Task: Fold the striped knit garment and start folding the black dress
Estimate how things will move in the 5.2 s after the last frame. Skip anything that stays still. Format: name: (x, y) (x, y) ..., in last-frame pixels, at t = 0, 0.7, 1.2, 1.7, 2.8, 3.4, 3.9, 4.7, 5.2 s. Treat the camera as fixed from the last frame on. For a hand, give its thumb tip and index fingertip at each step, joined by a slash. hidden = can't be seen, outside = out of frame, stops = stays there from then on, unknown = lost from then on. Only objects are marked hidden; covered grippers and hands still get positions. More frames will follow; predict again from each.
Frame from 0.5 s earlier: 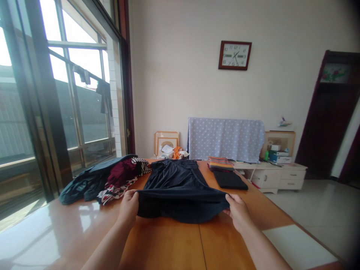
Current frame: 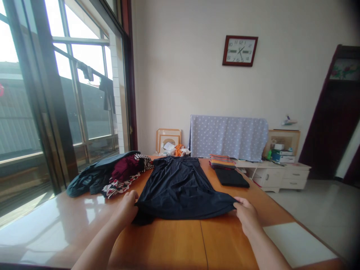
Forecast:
black short-sleeved dress: (180, 189) (177, 199) (176, 213) (176, 215) (176, 198) (174, 194) (175, 195) (178, 201) (181, 204)
left hand: (133, 209)/(137, 200) (106, 223)/(109, 211) (92, 245)/(95, 234) (127, 213)/(128, 210) (172, 194)/(171, 194) (172, 193)/(172, 193) (173, 194)/(172, 193) stops
right hand: (234, 203)/(234, 198) (249, 228)/(243, 222) (262, 269)/(258, 268) (240, 229)/(237, 232) (211, 184)/(211, 187) (195, 175)/(196, 174) (203, 171)/(203, 172) (216, 173)/(215, 174) (216, 203)/(213, 196)

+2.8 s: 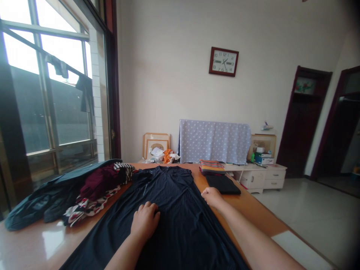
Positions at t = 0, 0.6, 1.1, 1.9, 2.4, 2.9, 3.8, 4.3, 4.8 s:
black short-sleeved dress: (164, 216) (161, 211) (162, 211) (167, 220) (170, 224) (168, 228) (169, 231) (163, 231) (164, 240)
left hand: (158, 213)/(158, 212) (159, 211)/(159, 210) (160, 212)/(159, 211) (163, 212)/(160, 210) (163, 212)/(160, 211) (165, 213)/(161, 214) (159, 220)/(154, 213) (122, 226)/(115, 226) (110, 229)/(104, 225)
right hand: (203, 195)/(204, 198) (186, 185)/(187, 183) (194, 179)/(194, 181) (208, 182)/(207, 182) (210, 218)/(206, 209) (234, 228)/(238, 238) (244, 254)/(256, 266) (222, 255)/(231, 263) (226, 259)/(231, 265)

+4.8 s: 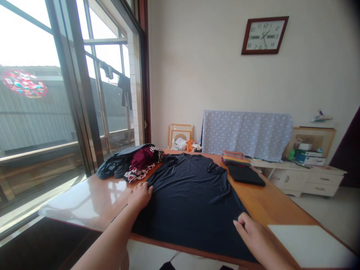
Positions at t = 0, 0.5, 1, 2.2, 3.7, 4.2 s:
black short-sleeved dress: (188, 201) (185, 198) (187, 196) (187, 198) (187, 187) (187, 187)
left hand: (152, 187)/(148, 185) (138, 198)/(135, 199) (136, 191)/(132, 196) (140, 190)/(134, 196) (167, 163)/(167, 164) (156, 163)/(159, 165)
right hand: (238, 224)/(243, 229) (237, 224)/(239, 223) (235, 218)/(235, 210) (208, 192)/(205, 192) (207, 203)/(204, 197) (189, 176)/(187, 178)

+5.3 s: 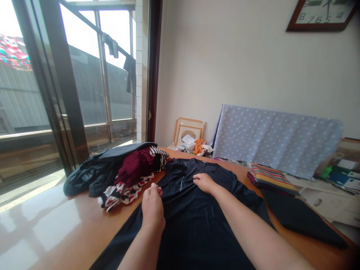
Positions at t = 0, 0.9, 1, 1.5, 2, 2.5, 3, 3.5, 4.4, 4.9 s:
black short-sleeved dress: (191, 214) (191, 217) (192, 218) (194, 217) (196, 222) (200, 226) (200, 228) (198, 227) (199, 223) (204, 225)
left hand: (155, 184)/(159, 187) (181, 195)/(180, 198) (184, 198)/(181, 200) (185, 207)/(181, 203) (186, 207)/(181, 201) (187, 207)/(181, 201) (186, 207)/(181, 201) (186, 208)/(181, 202) (180, 198)/(175, 196) (173, 197)/(170, 198)
right hand: (195, 182)/(192, 181) (186, 188)/(181, 182) (190, 189)/(187, 184) (237, 196)/(233, 190) (256, 200)/(252, 193) (269, 210)/(264, 203) (274, 227)/(269, 220) (269, 231)/(263, 224) (219, 207)/(218, 207) outside

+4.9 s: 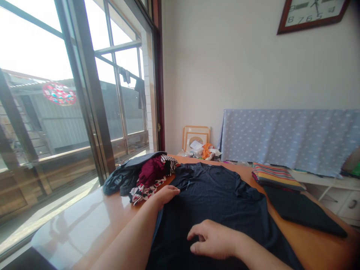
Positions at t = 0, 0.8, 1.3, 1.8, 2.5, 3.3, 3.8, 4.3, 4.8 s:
black short-sleeved dress: (208, 215) (210, 195) (209, 198) (211, 197) (210, 196) (212, 198) (211, 199) (212, 201) (213, 202)
left hand: (181, 193)/(179, 194) (173, 172)/(176, 170) (174, 168)/(175, 166) (180, 164)/(179, 164) (167, 161)/(168, 159) (176, 163)/(175, 160) (192, 165)/(190, 165) (195, 163)/(191, 163) (205, 169)/(201, 168)
right hand: (195, 253)/(189, 243) (197, 195)/(194, 198) (198, 195)/(196, 198) (198, 194)/(196, 197) stops

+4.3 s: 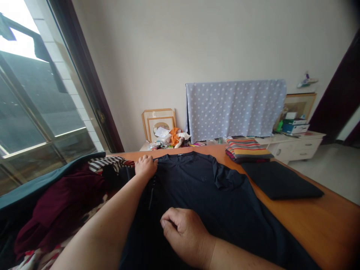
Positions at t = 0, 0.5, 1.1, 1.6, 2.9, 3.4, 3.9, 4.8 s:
black short-sleeved dress: (191, 212) (193, 212) (194, 217) (189, 233) (187, 221) (185, 216) (186, 219) (187, 216)
left hand: (159, 160)/(153, 161) (173, 164)/(169, 163) (148, 163)/(150, 166) (158, 183)/(163, 186) (175, 195)/(169, 191) stops
right hand: (167, 224)/(163, 229) (167, 224)/(163, 228) (167, 227)/(162, 231) (171, 216)/(168, 221) (213, 172)/(217, 173) (229, 157)/(229, 157) unknown

